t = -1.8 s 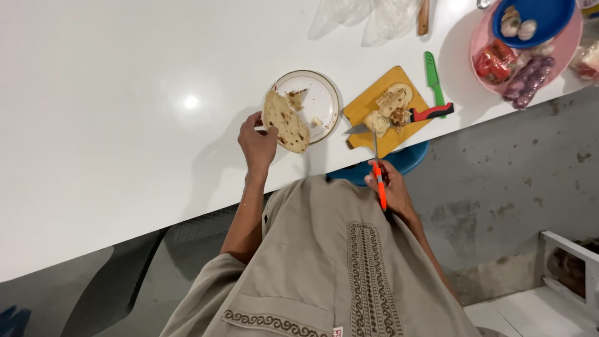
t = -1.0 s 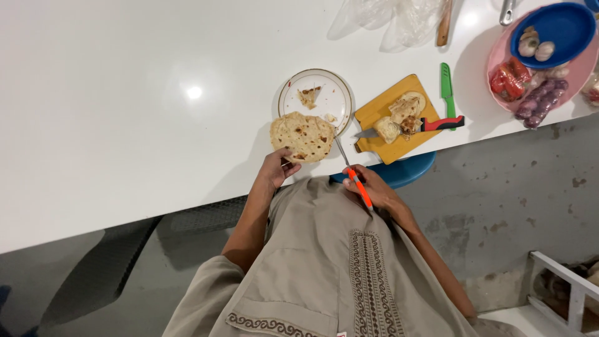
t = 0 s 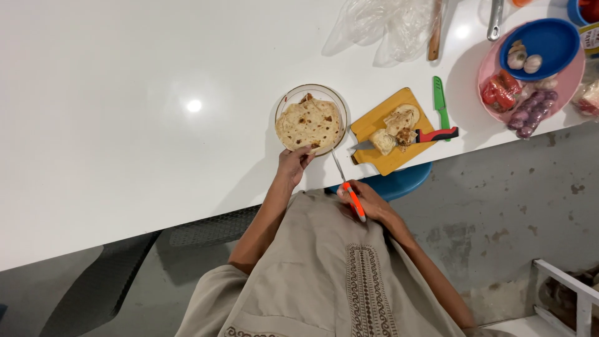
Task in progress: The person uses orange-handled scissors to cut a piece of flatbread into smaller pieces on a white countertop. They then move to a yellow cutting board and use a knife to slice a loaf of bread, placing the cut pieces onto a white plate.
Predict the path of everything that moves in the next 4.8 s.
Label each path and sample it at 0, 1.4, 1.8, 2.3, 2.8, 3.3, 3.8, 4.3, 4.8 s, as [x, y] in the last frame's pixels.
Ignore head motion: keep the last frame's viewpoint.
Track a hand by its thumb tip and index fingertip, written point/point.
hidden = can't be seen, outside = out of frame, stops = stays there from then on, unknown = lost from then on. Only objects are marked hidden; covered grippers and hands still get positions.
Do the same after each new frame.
orange-handled scissors: [347, 187] [325, 164] [325, 168] [324, 167] [322, 162] [322, 160] [321, 164] [322, 174] [322, 173]
flatbread: [310, 126] [305, 117] [303, 122] [305, 128] [305, 127] [306, 132] [305, 141] stops
left hand: [308, 147]/[307, 143] [309, 142]/[308, 140] [307, 143]/[308, 143] [310, 150]/[308, 147] [299, 136]/[296, 133] [303, 144]/[300, 137] [304, 156]/[300, 149] [296, 139]/[294, 136] [295, 140]/[294, 138]
right hand: [338, 191]/[342, 191] [317, 164]/[320, 172] [314, 167]/[321, 180] [314, 165]/[322, 180] [312, 163]/[320, 176] [311, 163]/[318, 170] [312, 178]/[314, 175] stops

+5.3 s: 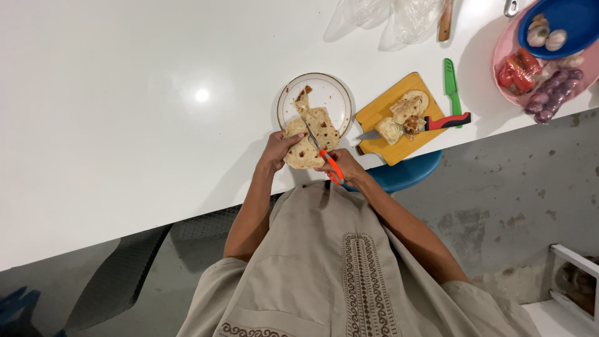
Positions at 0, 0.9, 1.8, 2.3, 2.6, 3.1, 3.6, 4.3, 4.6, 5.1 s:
orange-handled scissors: [324, 154] [330, 157] [363, 121] [355, 164] [339, 152] [335, 155] [331, 148] [333, 143] [349, 116] [363, 119]
flatbread: [310, 139] [292, 127] [327, 126] [319, 104] [324, 125] [317, 128] [315, 131] [309, 139] [315, 145] [311, 121]
left hand: [302, 135]/[303, 132] [289, 131]/[284, 111] [318, 135]/[315, 114] [309, 114]/[305, 94] [316, 135]/[312, 112] [319, 130]/[313, 109] [318, 135]/[316, 115] [313, 140]/[304, 114] [319, 154]/[319, 107] [308, 127]/[305, 115]
right hand: [315, 169]/[319, 164] [323, 159]/[316, 165] [337, 128]/[346, 119] [344, 177]/[346, 161] [329, 162]/[331, 152] [324, 160]/[326, 158] [324, 150]/[324, 154] [324, 145]/[327, 149] [332, 129]/[339, 113] [343, 128]/[353, 118]

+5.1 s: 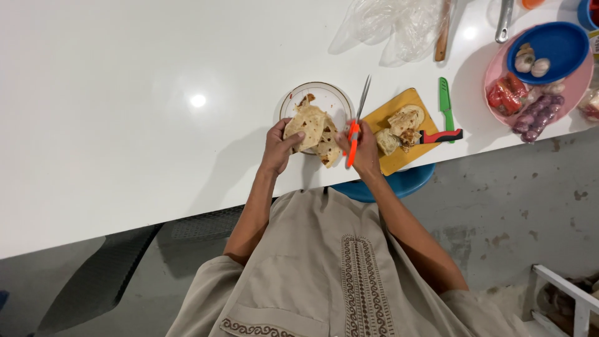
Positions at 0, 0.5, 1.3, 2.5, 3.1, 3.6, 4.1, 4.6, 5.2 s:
orange-handled scissors: [356, 126] [324, 161] [326, 153] [339, 129] [326, 168] [320, 160] [318, 154] [330, 160] [350, 174]
flatbread: [306, 128] [305, 122] [308, 130] [318, 139] [308, 119] [307, 120] [301, 131] [279, 145] [299, 138]
left hand: [304, 133]/[301, 123] [303, 132]/[298, 116] [313, 140]/[303, 118] [315, 157]/[319, 118] [300, 125]/[296, 114] [300, 127]/[296, 117] [303, 136]/[300, 123] [274, 141]/[275, 138] [297, 149]/[293, 133]
right hand: [337, 135]/[346, 125] [315, 169]/[313, 163] [317, 156]/[314, 158] [323, 144]/[331, 128] [318, 176]/[318, 168] [312, 167]/[312, 165] [308, 157]/[312, 160] [318, 166]/[322, 163] [337, 181]/[343, 175]

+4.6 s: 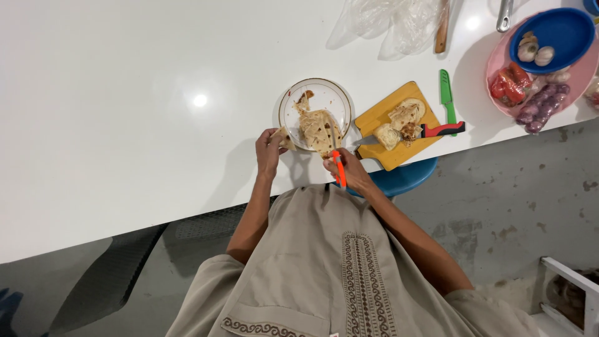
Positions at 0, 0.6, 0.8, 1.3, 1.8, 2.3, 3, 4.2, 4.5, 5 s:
orange-handled scissors: [337, 155] [357, 170] [367, 174] [375, 182] [389, 189] [390, 195] [395, 194] [384, 123] [359, 100] [356, 138]
flatbread: [284, 139] [304, 133] [302, 134] [304, 133] [362, 115] [410, 123] stops
half-moon flatbread piece: [324, 137] [324, 137] [324, 137] [324, 137] [324, 137] [324, 137] [277, 113] [320, 122] [315, 126] [288, 111]
left hand: [281, 134]/[282, 131] [304, 143]/[300, 127] [302, 145]/[300, 137] [288, 138]/[294, 134] [341, 129]/[331, 121] [323, 92]/[320, 77] [283, 110]/[291, 97] [298, 128]/[293, 125] [303, 138]/[298, 122] [303, 118]/[300, 105]
right hand: [324, 161]/[328, 158] [343, 177]/[350, 171] [353, 179]/[358, 173] [361, 184]/[366, 179] [375, 188]/[378, 184] [376, 192]/[380, 188] [381, 191]/[386, 188] [362, 132]/[377, 117] [342, 116]/[348, 99] [342, 150]/[350, 133]

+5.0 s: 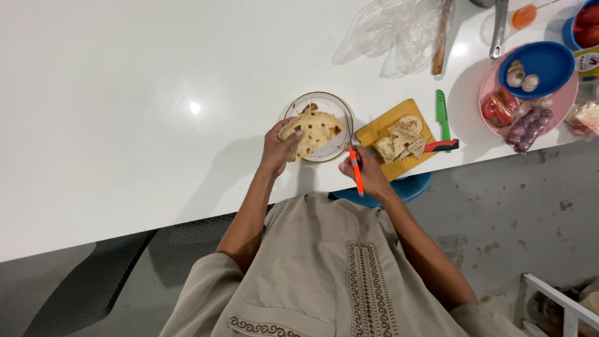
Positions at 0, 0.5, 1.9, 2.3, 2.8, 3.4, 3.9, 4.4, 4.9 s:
orange-handled scissors: [353, 155] [335, 177] [324, 165] [332, 155] [350, 133] [328, 168] [327, 171] [328, 167] [325, 166]
half-moon flatbread piece: [311, 133] [325, 139] [318, 150] [306, 156] [322, 137] [317, 126] [316, 130] [317, 142] [305, 150]
left hand: [302, 134]/[298, 121] [310, 147]/[302, 123] [311, 155]/[301, 138] [302, 157]/[295, 138] [311, 147]/[305, 130] [308, 138]/[300, 121] [309, 141]/[300, 123] [314, 151]/[308, 132] [305, 157]/[301, 140]
right hand: [340, 166]/[347, 150] [328, 185]/[329, 179] [313, 169]/[321, 176] [315, 168]/[325, 155] [334, 140]/[340, 130] [319, 176]/[320, 172] [317, 176]/[323, 179] [318, 172]/[323, 175] [316, 170]/[321, 175]

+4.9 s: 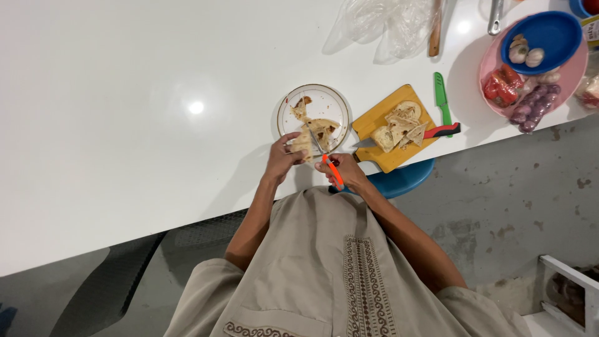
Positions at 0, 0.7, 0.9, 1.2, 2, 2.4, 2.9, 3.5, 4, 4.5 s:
orange-handled scissors: [326, 159] [370, 181] [375, 185] [384, 198] [403, 184] [369, 170] [335, 146] [342, 144] [340, 145] [336, 142]
half-moon flatbread piece: [300, 146] [314, 127] [316, 130] [386, 122] [402, 111] stops
flatbread wedge: [325, 134] [325, 134] [325, 134] [325, 134] [326, 119] [309, 105] [314, 103] [321, 99] [321, 105] [323, 117]
left hand: [305, 152]/[301, 135] [301, 137]/[303, 133] [303, 138]/[303, 134] [370, 131]/[362, 121] [307, 127]/[304, 114] [299, 115]/[294, 112] [306, 115]/[299, 103] [314, 112]/[308, 100] [314, 118]/[308, 106] [318, 127]/[313, 114]
right hand: [317, 164]/[323, 169] [359, 184]/[361, 182] [364, 187]/[367, 184] [373, 198]/[373, 194] [392, 186]/[393, 181] [360, 177]/[362, 168] [327, 151]/[327, 151] [334, 148]/[334, 151] [331, 150]/[338, 156] [327, 145]/[334, 153]

